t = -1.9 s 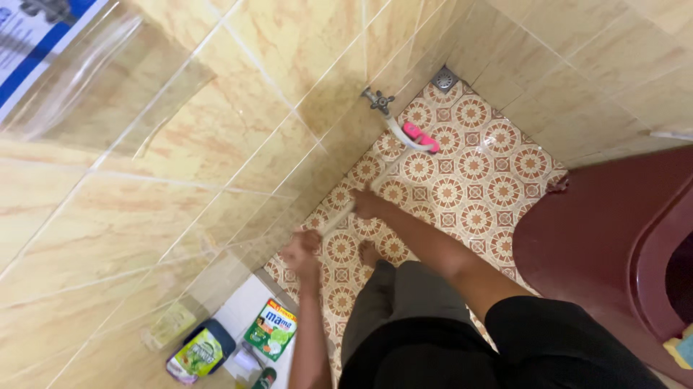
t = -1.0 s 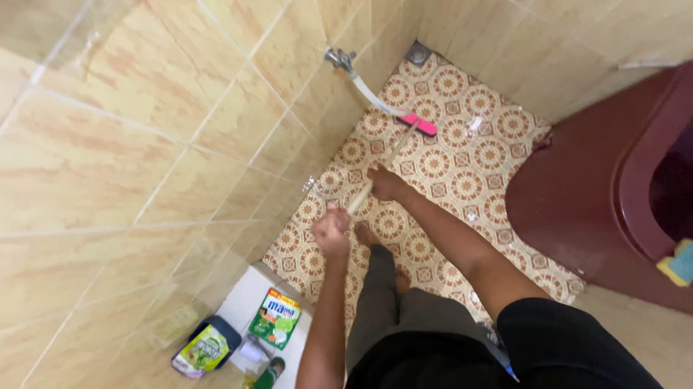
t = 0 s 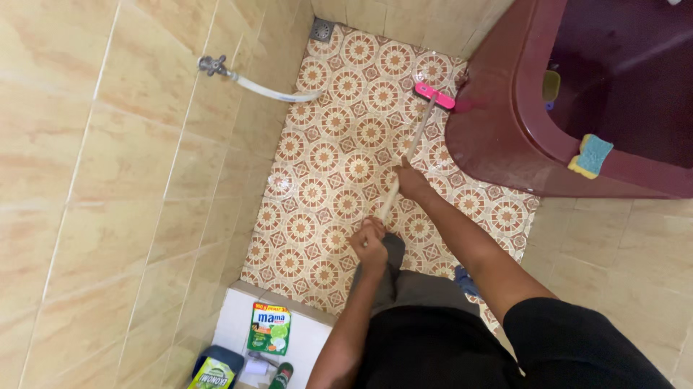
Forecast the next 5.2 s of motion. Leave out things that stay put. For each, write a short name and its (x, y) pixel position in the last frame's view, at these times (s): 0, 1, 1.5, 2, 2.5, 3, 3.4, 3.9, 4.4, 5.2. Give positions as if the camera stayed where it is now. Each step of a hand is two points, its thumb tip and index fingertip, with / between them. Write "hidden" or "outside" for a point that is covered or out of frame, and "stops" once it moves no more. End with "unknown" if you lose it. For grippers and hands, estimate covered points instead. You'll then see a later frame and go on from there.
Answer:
pink long-handled floor brush: (413, 148) (379, 171) (408, 161) (384, 190) (409, 143) (323, 184) (300, 150) (349, 107) (328, 139) (371, 157)
left hand: (368, 221)/(377, 240) (297, 257)/(311, 267) (358, 245)/(371, 254) (318, 276)/(342, 284) (387, 219)/(401, 228) (252, 281)/(277, 289) (251, 234)/(268, 242) (307, 170)/(322, 187) (226, 199)/(246, 214) (289, 216)/(309, 233)
right hand: (397, 186)/(395, 168) (355, 210)/(354, 202) (393, 196)/(388, 183) (371, 221)/(358, 199) (403, 186)/(391, 168) (314, 221)/(305, 199) (300, 192)/(293, 170) (347, 148)/(340, 127) (307, 175)/(309, 158) (354, 184)/(352, 173)

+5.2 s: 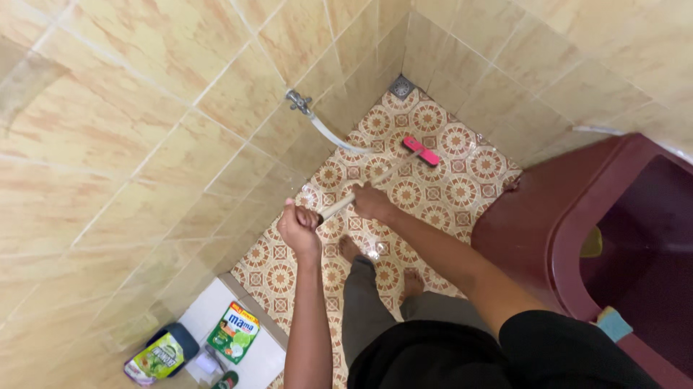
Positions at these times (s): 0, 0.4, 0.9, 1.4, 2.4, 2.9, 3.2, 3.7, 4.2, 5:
pink long-handled floor brush: (381, 178) (442, 180) (441, 217) (496, 206) (489, 214) (456, 226) (422, 254) (460, 241) (426, 255) (467, 310)
left hand: (286, 202)/(299, 224) (397, 222)/(409, 239) (357, 251)/(370, 271) (447, 245)/(457, 268) (444, 264)/(457, 280) (384, 261)/(399, 273) (306, 293)/(325, 310) (407, 300)/(423, 317) (325, 300)/(341, 318) (384, 341)/(394, 366)
right hand: (356, 201)/(358, 190) (423, 209)/(418, 199) (406, 242)/(406, 229) (463, 234)/(464, 212) (460, 245)/(460, 228) (418, 252)/(419, 239) (373, 277)/(377, 264) (431, 269)/(431, 256) (383, 273)/(385, 260) (427, 315)/(426, 302)

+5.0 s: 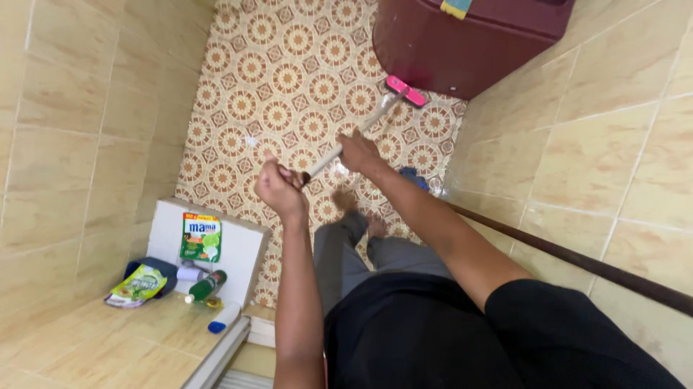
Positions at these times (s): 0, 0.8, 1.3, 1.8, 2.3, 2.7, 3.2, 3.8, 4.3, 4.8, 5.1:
pink long-handled floor brush: (366, 125) (411, 152) (349, 152) (344, 169) (331, 184) (358, 163) (277, 218) (280, 188) (255, 196) (271, 149) (212, 190)
left hand: (269, 163)/(284, 182) (327, 206)/(340, 223) (252, 248)/(283, 245) (249, 272)/(273, 282) (285, 268)/(294, 270) (329, 241)/(341, 245) (200, 318)/(222, 320) (220, 268)/(241, 274) (175, 274)/(198, 286) (230, 233)/(247, 240) (116, 303)/(143, 298)
right hand: (342, 154)/(340, 144) (384, 185)/(380, 170) (331, 191)/(331, 179) (331, 214)/(332, 201) (331, 223)/(329, 213) (363, 200)/(359, 193) (281, 259)/(281, 239) (292, 218)/(290, 208) (268, 226)/(267, 218) (287, 192)/(281, 185) (234, 228)/(232, 225)

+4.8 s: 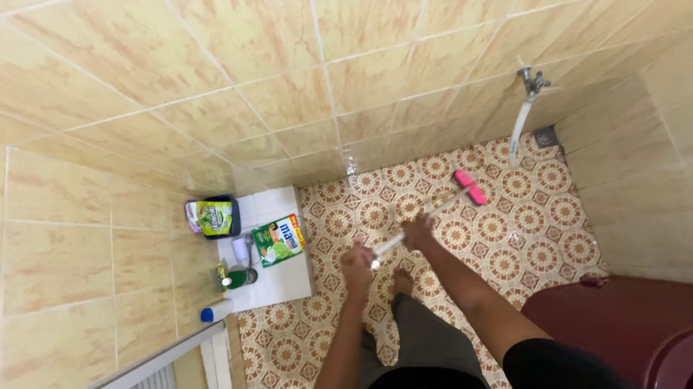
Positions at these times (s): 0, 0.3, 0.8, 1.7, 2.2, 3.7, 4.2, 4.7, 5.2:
pink long-handled floor brush: (434, 212) (374, 201) (444, 168) (445, 155) (456, 152) (448, 159) (445, 174) (413, 189) (412, 186)
left hand: (357, 242)/(367, 260) (263, 226)/(284, 241) (371, 196)/(381, 210) (364, 147)/(368, 168) (394, 175)/(399, 186) (368, 143)/(372, 165) (362, 184)/(366, 201) (302, 186)/(316, 201) (302, 192)/(314, 208)
right hand: (399, 242)/(397, 231) (340, 230)/(338, 225) (411, 203)/(414, 199) (398, 176)/(399, 164) (415, 182)/(422, 165) (407, 182)/(414, 175) (405, 202)/(411, 193) (369, 209)/(376, 209) (369, 204)/(377, 199)

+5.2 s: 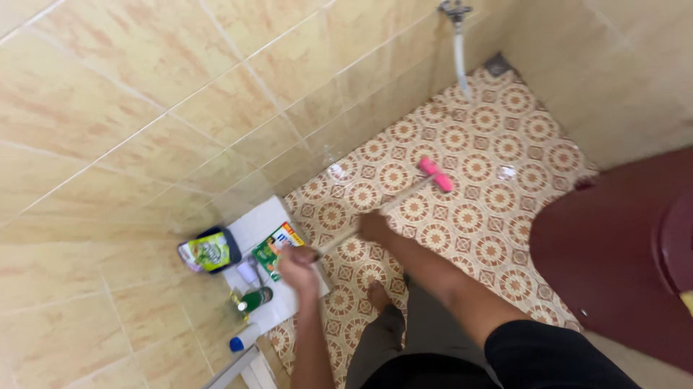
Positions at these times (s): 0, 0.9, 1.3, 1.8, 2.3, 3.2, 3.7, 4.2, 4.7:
pink long-handled floor brush: (392, 204) (420, 228) (404, 247) (451, 250) (410, 285) (427, 250) (509, 294) (521, 258) (564, 281)
left hand: (282, 248)/(299, 260) (338, 265)/(352, 281) (309, 270)/(321, 292) (371, 292)/(380, 302) (290, 298)/(304, 318) (318, 204)/(323, 230) (449, 254)/(435, 269) (500, 156)/(489, 179) (537, 220)/(524, 226)
right hand: (357, 230)/(363, 222) (388, 250)/(390, 227) (367, 264)/(372, 253) (415, 273)/(416, 256) (358, 292)/(366, 283) (368, 238)/(378, 233) (460, 280)/(469, 274) (464, 224)/(474, 221) (512, 253)/(528, 257)

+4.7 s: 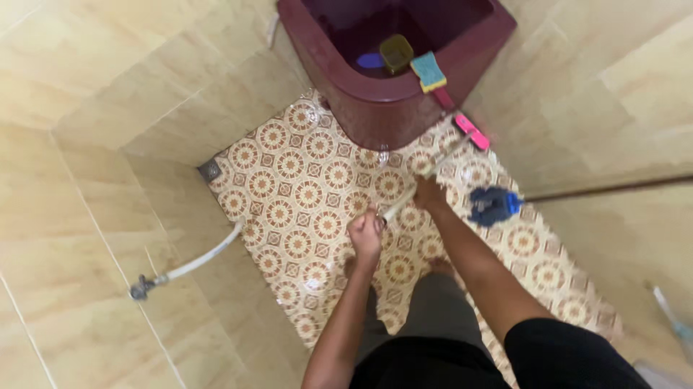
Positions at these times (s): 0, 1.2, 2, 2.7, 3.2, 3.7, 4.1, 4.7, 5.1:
pink long-handled floor brush: (437, 164) (460, 173) (486, 225) (493, 275) (511, 295) (520, 333) (511, 330) (498, 331) (515, 352)
left hand: (370, 210)/(375, 227) (369, 172)/(367, 194) (396, 229)/(394, 252) (405, 221)/(398, 241) (428, 256)/(424, 279) (462, 266)/(454, 286) (449, 260)/(439, 276) (463, 234)/(453, 245) (474, 282)/(465, 292)
right hand: (409, 195)/(413, 175) (412, 193)/(422, 183) (437, 233)/(445, 220) (435, 257)/(448, 250) (452, 279)/(471, 268) (460, 301)/(473, 296) (462, 299)/(478, 296) (447, 287)/(460, 291) (461, 317)/(478, 318)

